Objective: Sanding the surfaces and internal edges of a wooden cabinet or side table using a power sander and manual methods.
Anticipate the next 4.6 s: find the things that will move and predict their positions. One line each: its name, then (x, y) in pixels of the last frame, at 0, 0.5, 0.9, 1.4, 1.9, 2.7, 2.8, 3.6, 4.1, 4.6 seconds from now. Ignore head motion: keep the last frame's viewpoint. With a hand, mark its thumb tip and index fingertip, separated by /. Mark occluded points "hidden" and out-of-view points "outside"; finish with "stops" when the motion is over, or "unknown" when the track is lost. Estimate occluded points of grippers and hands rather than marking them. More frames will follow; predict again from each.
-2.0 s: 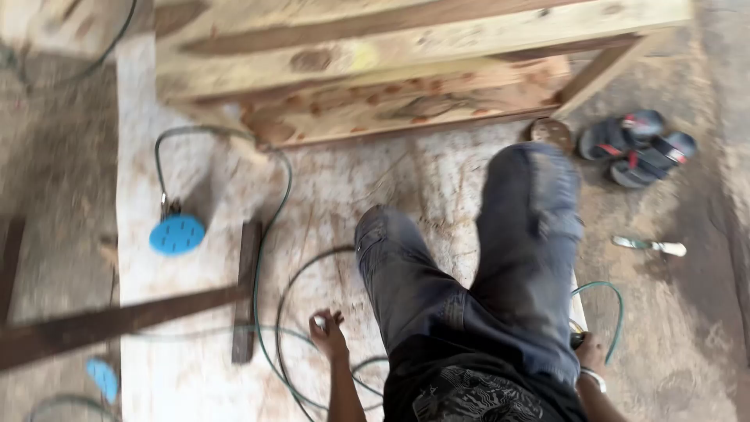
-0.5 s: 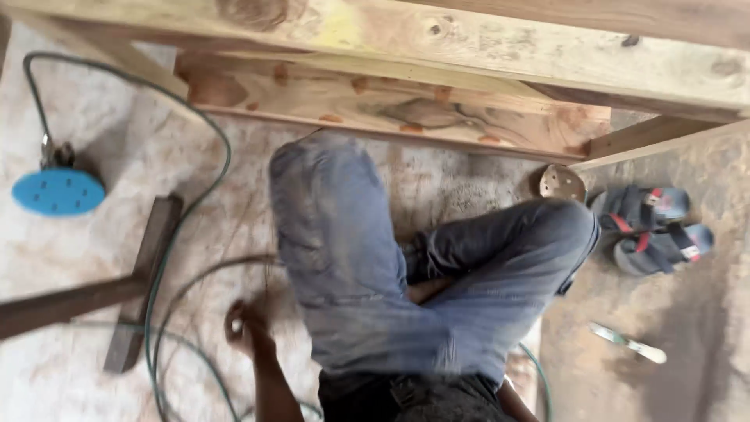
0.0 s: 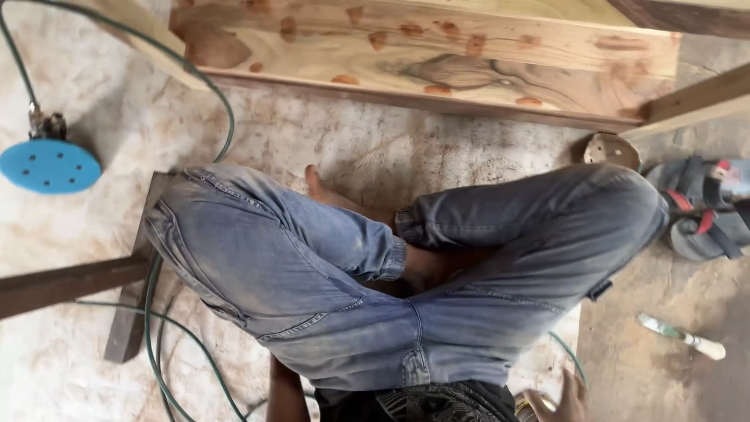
yellow and black air sander: (531, 407) (586, 345) (669, 252) (512, 59) (536, 76) (577, 103) (580, 98) (426, 75) (408, 82) (407, 78)
small white glue bottle: hidden hidden hidden (144, 338) (439, 155) (442, 152) (446, 156) (389, 36) hidden hidden
left hand: (227, 301)/(228, 291) (267, 278)/(265, 268) (281, 293)/(275, 283) (185, 311)/(194, 293) (461, 144)/(459, 144) (461, 143)/(459, 141) (464, 144)/(461, 141) (402, 32)/(400, 29) (429, 32)/(420, 15) (434, 32)/(428, 16)

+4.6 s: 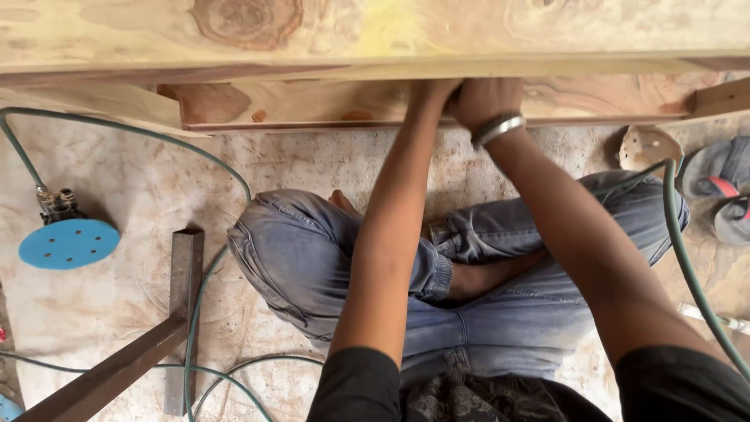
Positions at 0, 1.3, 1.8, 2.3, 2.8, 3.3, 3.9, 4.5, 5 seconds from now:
yellow and black air sander: (452, 101) (515, 139) (508, 138) (480, 134) (479, 143) (414, 163) (326, 139) (286, 125) (342, 119)
small white glue bottle: hidden hidden (483, 75) (454, 68) (449, 76) (367, 102) (277, 95) hidden hidden
left hand: (479, 48)/(469, 28) (512, 78)/(508, 86) (502, 67)/(501, 79) (472, 61)/(471, 74) (463, 70)/(463, 70) (381, 96)/(387, 98) (283, 88)/(287, 96) (250, 83)/(253, 94) (305, 79)/(315, 90)
right hand: (447, 78)/(466, 76) (534, 144)/(526, 118) (525, 141)/(513, 106) (502, 142)/(480, 99) (496, 149)/(480, 109) (435, 169)/(400, 124) (333, 148)/(309, 112) (286, 129)/(264, 107) (333, 128)/(327, 100)

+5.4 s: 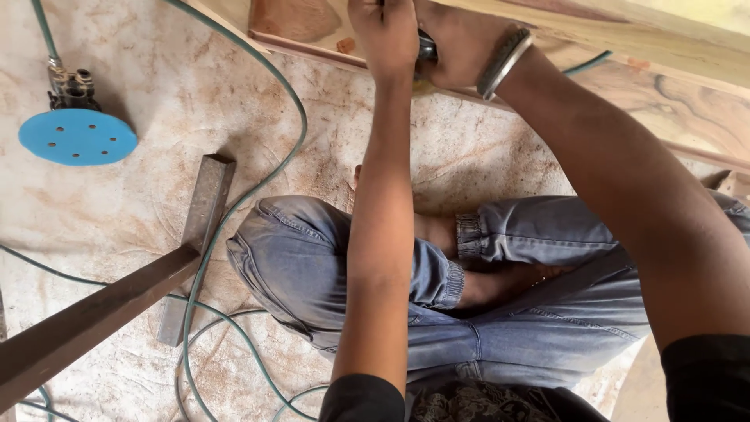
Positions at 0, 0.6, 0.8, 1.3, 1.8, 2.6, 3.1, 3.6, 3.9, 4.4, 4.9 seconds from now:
yellow and black air sander: (424, 53) (422, 52) (417, 52) (531, 62) (416, 29) (528, 87) (419, 83) (367, 77) (392, 90) (395, 66) (374, 67)
small white glue bottle: hidden hidden hidden hidden hidden (545, 25) (443, 15) (336, 5) (381, 19) (368, 10) (357, 2)
left hand: outside/(401, 12) outside/(399, 0) outside/(393, 8) outside/(509, 22) outside (568, 14)/(562, 7) (423, 7)/(427, 6) outside (391, 8)/(392, 1) outside/(410, 6) outside
right hand: (420, 60)/(419, 11) (420, 55)/(418, 3) (416, 54)/(411, 5) (515, 62)/(526, 32) (420, 32)/outside (563, 91)/(549, 53) (446, 80)/(435, 49) (379, 84)/(363, 50) (423, 92)/(411, 51) (410, 69)/(407, 38) (394, 63)/(390, 28)

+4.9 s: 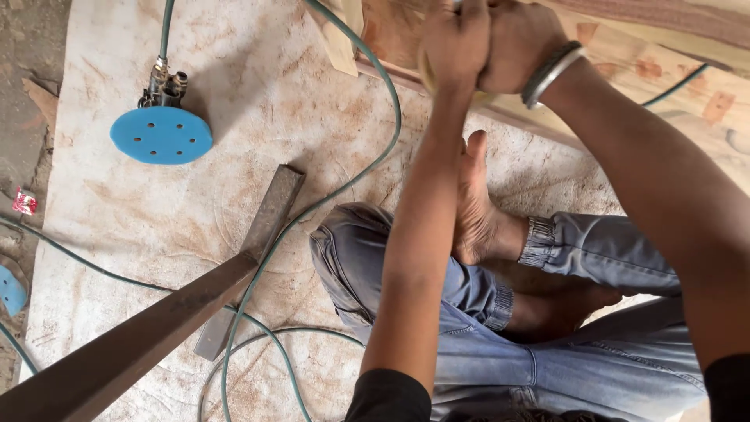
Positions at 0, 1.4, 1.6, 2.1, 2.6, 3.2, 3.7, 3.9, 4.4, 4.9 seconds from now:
yellow and black air sander: (459, 70) (516, 53) (537, 71) (451, 43) (466, 54) (519, 64) (436, 48) (441, 51) (499, 45) (432, 29)
small white glue bottle: (457, 6) outside (540, 11) outside outside (537, 1) outside outside outside outside
left hand: outside outside (554, 5)/outside outside outside outside outside outside outside outside
right hand: (479, 69)/(481, 35) (527, 70)/(534, 23) (552, 80)/(544, 34) (455, 44)/(449, 2) (462, 66)/(463, 33) (536, 57)/(542, 13) (446, 51)/outside (462, 48)/outside (508, 47)/outside (431, 27)/outside

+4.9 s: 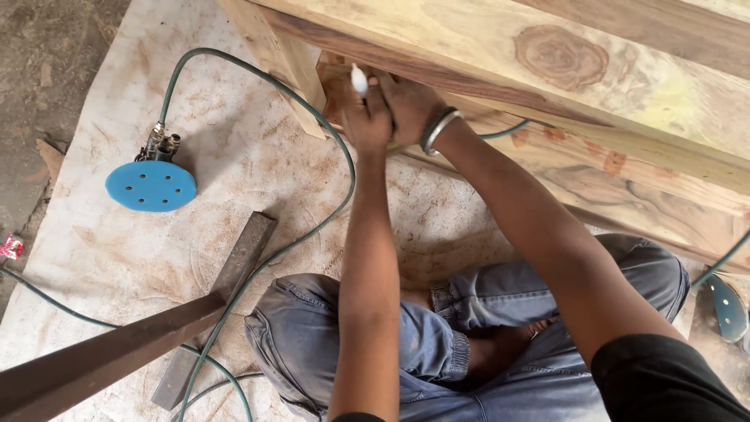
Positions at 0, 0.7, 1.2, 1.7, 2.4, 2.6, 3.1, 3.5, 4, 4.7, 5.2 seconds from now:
yellow and black air sander: (384, 129) (451, 146) (483, 142) (404, 121) (423, 137) (448, 146) (422, 152) (379, 147) (339, 120) (339, 114) (344, 121)
small white glue bottle: (359, 81) (436, 98) (487, 106) (384, 74) (398, 85) (429, 95) (393, 90) (353, 86) (333, 147) (355, 139) (342, 136)
left hand: (373, 78)/(355, 63) (445, 97)/(431, 84) (497, 101)/(487, 86) (399, 69)/(377, 50) (413, 87)/(403, 72) (441, 98)/(434, 86) (404, 95)/(404, 89) (359, 93)/(353, 79) (339, 149)/(334, 143) (362, 137)/(342, 115) (354, 135)/(355, 125)
right hand: (384, 127)/(376, 64) (444, 150)/(445, 101) (493, 148)/(493, 112) (409, 119)/(409, 77) (418, 153)/(427, 81) (447, 154)/(453, 95) (424, 155)/(422, 98) (384, 148)/(377, 89) (362, 133)/(339, 84) (369, 140)/(339, 76) (365, 139)/(342, 87)

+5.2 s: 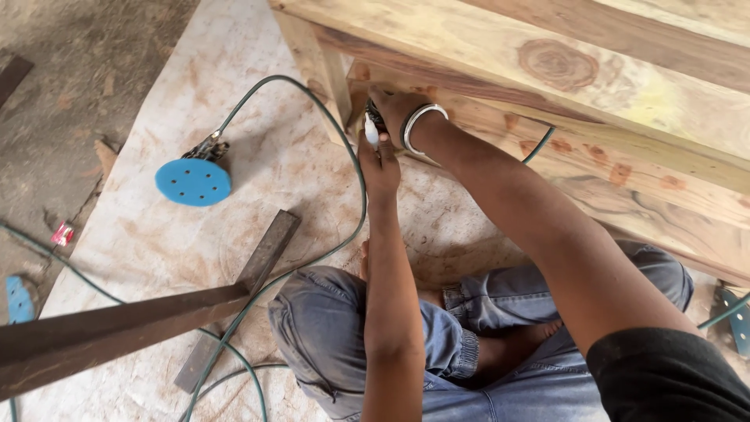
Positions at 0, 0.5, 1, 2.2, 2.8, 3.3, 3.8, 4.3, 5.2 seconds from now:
yellow and black air sander: (375, 117) (452, 139) (424, 144) (443, 154) (433, 155) (438, 155) (405, 142) (441, 153) (378, 135)
small white glue bottle: (371, 131) (438, 119) (404, 105) (425, 117) (415, 127) (419, 122) (386, 109) (424, 117) (353, 96)
left hand: (383, 131)/(384, 122) (447, 131)/(444, 119) (410, 107)/(405, 99) (432, 119)/(431, 112) (420, 123)/(419, 119) (425, 122)/(422, 115) (395, 114)/(387, 103) (428, 118)/(425, 112) (360, 98)/(351, 89)
right hand: (393, 136)/(376, 87) (456, 156)/(454, 138) (426, 141)/(427, 103) (449, 155)/(449, 115) (428, 156)/(433, 121) (440, 163)/(438, 112) (406, 139)/(403, 104) (446, 157)/(444, 117) (383, 130)/(374, 82)

